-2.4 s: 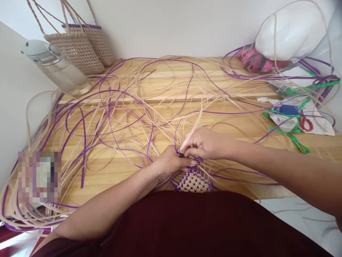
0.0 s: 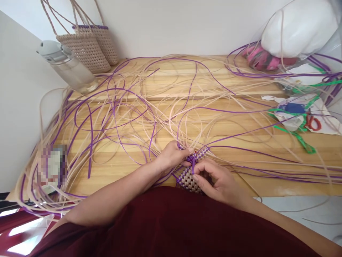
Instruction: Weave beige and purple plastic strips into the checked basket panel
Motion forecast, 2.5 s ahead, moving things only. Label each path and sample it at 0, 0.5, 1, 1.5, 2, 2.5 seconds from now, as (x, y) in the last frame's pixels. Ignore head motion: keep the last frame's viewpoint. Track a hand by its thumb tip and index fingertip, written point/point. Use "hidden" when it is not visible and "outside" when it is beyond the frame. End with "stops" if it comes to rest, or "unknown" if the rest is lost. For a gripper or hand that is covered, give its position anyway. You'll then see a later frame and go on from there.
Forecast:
long purple plastic strip: (193, 166) (195, 168) (199, 168) (192, 170) (195, 167) (217, 134)
left hand: (199, 152)/(194, 154) (200, 153)/(193, 158) (202, 156)/(195, 159) (200, 155)/(194, 157) (204, 158)/(199, 157) (201, 150)/(198, 152)
right hand: (197, 176)/(196, 177) (195, 177)/(194, 176) (196, 175)/(197, 176) (192, 180)/(195, 183) (209, 151)/(211, 154) (228, 136)/(219, 133)

